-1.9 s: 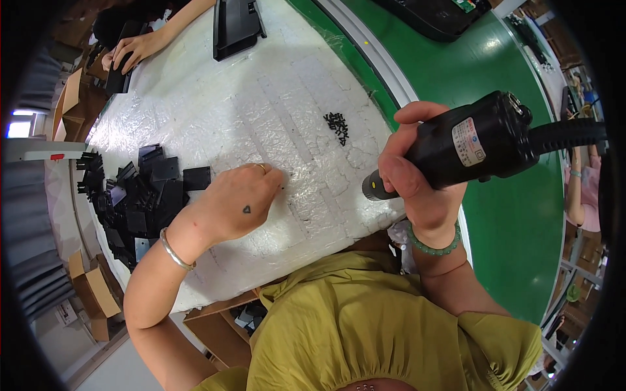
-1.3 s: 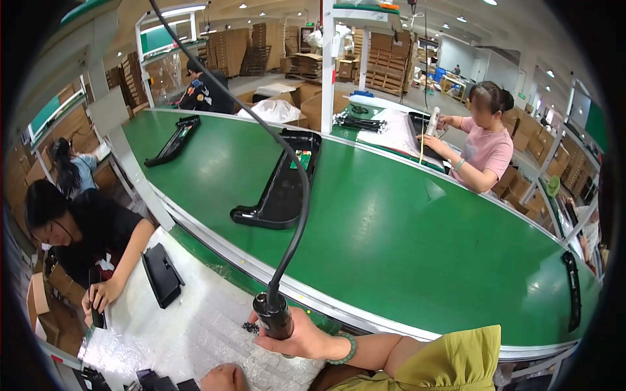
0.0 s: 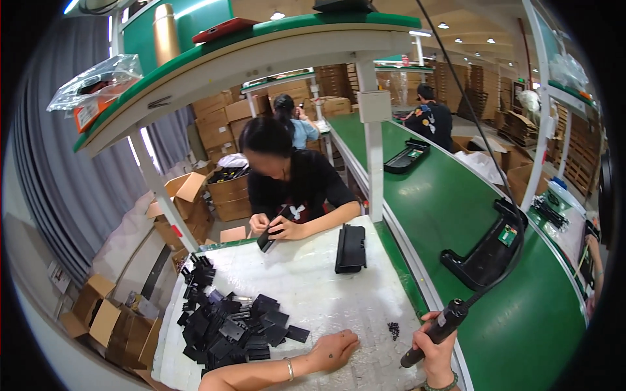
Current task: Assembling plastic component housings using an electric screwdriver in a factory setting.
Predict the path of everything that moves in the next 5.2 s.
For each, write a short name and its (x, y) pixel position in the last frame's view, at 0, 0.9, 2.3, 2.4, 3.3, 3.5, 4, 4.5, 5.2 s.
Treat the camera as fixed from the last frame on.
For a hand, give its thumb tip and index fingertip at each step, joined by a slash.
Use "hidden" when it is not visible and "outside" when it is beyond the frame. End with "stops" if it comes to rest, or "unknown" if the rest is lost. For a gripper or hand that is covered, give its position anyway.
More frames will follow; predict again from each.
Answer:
black electric screwdriver: (436, 332) (440, 330) (437, 332) (437, 330) (444, 334) (446, 331) (440, 330) (447, 326) (447, 326)
left hand: (358, 345)/(355, 344) (350, 348)/(355, 340) (352, 341)/(346, 338) (349, 344)/(345, 340) (336, 342)/(338, 342) (339, 339)/(337, 338) (351, 320)/(356, 329) (391, 303)/(388, 305) (337, 327)/(338, 323)
right hand: (416, 333)/(426, 317) (422, 328)/(432, 313) (422, 328)/(434, 311) (424, 328)/(436, 310) (417, 340)/(430, 319) (418, 336)/(430, 317) (414, 335)/(424, 316) (420, 332)/(431, 314) (431, 327)/(439, 308)

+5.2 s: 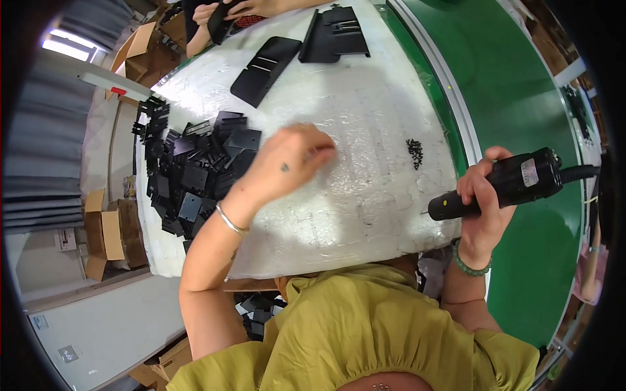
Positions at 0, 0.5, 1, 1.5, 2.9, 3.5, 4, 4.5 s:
black electric screwdriver: (499, 186) (497, 196) (513, 154) (522, 175) (459, 237) (483, 221) (469, 217) hidden
black plastic housing: (265, 69) (251, 77) (340, 226) (339, 228) stops
small black cover plate: (272, 160) (272, 160) (272, 160) (272, 160) (272, 160) (291, 158) (330, 226) (332, 227)
left hand: (329, 146)/(330, 139) (257, 106)/(240, 65) (320, 264)/(320, 196) (399, 184)/(403, 162) (362, 187)/(373, 167) (285, 166)/(297, 145) (326, 222)/(339, 205) (332, 227)/(344, 205)
right hand: (478, 178)/(488, 149) (469, 191)/(485, 159) (490, 132)/(502, 112) (516, 159)/(527, 120) (456, 251)/(508, 200) (508, 226)/(543, 160) (500, 230)/(518, 182) unknown

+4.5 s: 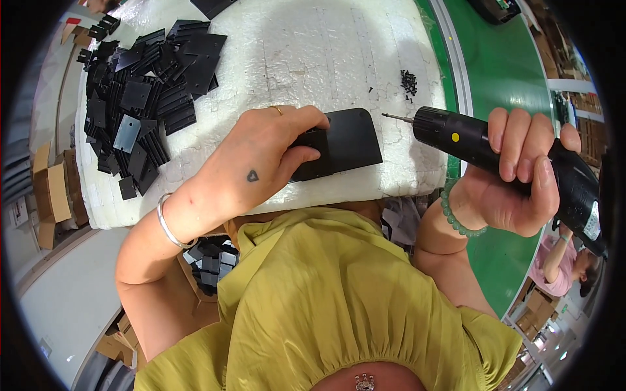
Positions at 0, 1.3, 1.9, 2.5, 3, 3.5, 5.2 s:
black electric screwdriver: hidden (386, 194) (513, 76) (527, 107) (541, 189) (486, 232) (323, 281)
black plastic housing: (315, 150) (314, 154) (300, 153) (308, 152) (308, 152) (308, 152) (304, 148)
left hand: (308, 152)/(329, 124) (324, 150)/(314, 122) (309, 155)/(299, 124) (356, 105)/(358, 84) (345, 122)/(352, 117) (313, 131)/(338, 120) (315, 149)/(302, 119)

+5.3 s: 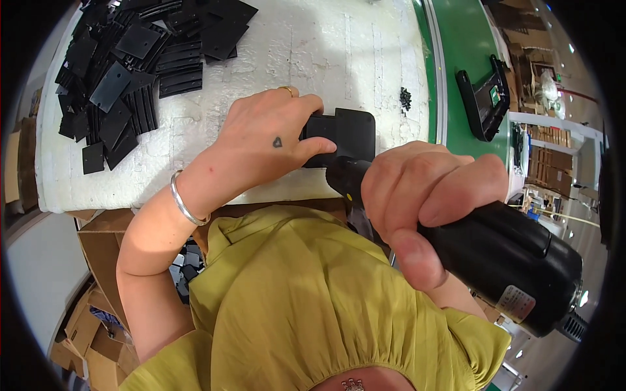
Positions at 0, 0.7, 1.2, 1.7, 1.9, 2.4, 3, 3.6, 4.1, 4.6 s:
black electric screwdriver: (452, 233) (499, 127) (529, 181) (530, 217) (524, 207) (528, 195) (530, 196) (520, 178) stops
black plastic housing: (316, 140) (229, 124) (237, 121) stops
black plastic housing: hidden hidden hidden hidden hidden outside outside (361, 76) stops
small black cover plate: (320, 140) (230, 124) (241, 121) stops
small black cover plate: (235, 11) (235, 11) (235, 11) (235, 11) (235, 11) (235, 11) (234, 11) (233, 11) (339, 46) (354, 57)
left hand: (324, 143)/(313, 111) (229, 131)/(224, 93) (399, 124)/(411, 113) (387, 136)/(395, 130) (378, 129)/(413, 86) outside (309, 17)/outside (223, 52)/(236, 19) (328, 45)/(340, 19) (345, 56)/(361, 28)
right hand: (390, 251)/(447, 210) (490, 108)/(501, 100) (542, 183)/(559, 158) (530, 241)/(557, 221) (531, 227)/(554, 207) (529, 201)/(549, 180) (539, 203)/(558, 182) (533, 187)/(550, 164) (531, 188)/(550, 165) (526, 187)/(544, 166)

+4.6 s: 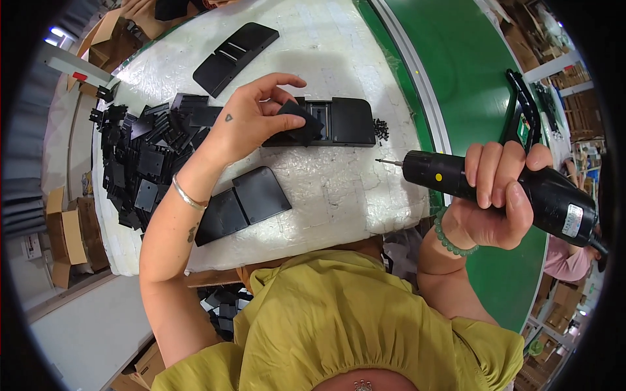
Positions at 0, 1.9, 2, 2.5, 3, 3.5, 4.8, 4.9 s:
black electric screwdriver: (501, 188) hidden hidden (492, 232) (448, 226) (409, 231) (474, 175) (474, 142)
black plastic housing: (318, 122) (326, 122) (325, 123) (354, 208) (353, 203) stops
small black cover plate: (300, 122) (325, 120) (325, 120) (353, 209) (352, 206) stops
left hand: (299, 120)/(304, 85) (330, 119)/(313, 91) (329, 134)/(312, 101) (354, 222)/(355, 181) (357, 211)/(349, 182) (355, 207)/(350, 184) (350, 211)/(344, 182) (349, 207)/(341, 177)

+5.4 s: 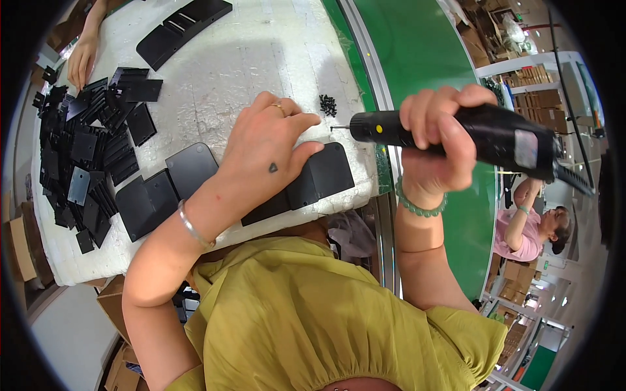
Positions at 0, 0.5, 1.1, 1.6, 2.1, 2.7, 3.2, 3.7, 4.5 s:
black electric screwdriver: (458, 132) (471, 193) (429, 222) (403, 249) (386, 254) (442, 193) (355, 187) (293, 186) (277, 146)
black plastic housing: (164, 193) (164, 193) (164, 193) (164, 193) (164, 193) (164, 193) (164, 193) (164, 193) (163, 178)
black plastic housing: (300, 185) (300, 185) (300, 185) (301, 182) (302, 180) (279, 152) (271, 192) (192, 209) (199, 112)
small black cover plate: (301, 187) (301, 187) (301, 187) (302, 185) (304, 184) (273, 161) hidden hidden hidden
left hand: (314, 146)/(313, 124) (331, 162)/(324, 150) (289, 191)/(306, 127) (288, 209)/(307, 162) (289, 211)/(311, 160) (302, 187)/(268, 108) (233, 206)/(238, 140) (207, 261)/(199, 204) (181, 213)/(176, 173)
right hand: (448, 121)/(469, 90) (493, 224)/(527, 182) (436, 249)/(480, 203) (387, 268)/(426, 227) (355, 281)/(399, 248) (466, 202)/(482, 119) (302, 225)/(319, 143) (252, 231)/(248, 167) (225, 177)/(229, 143)

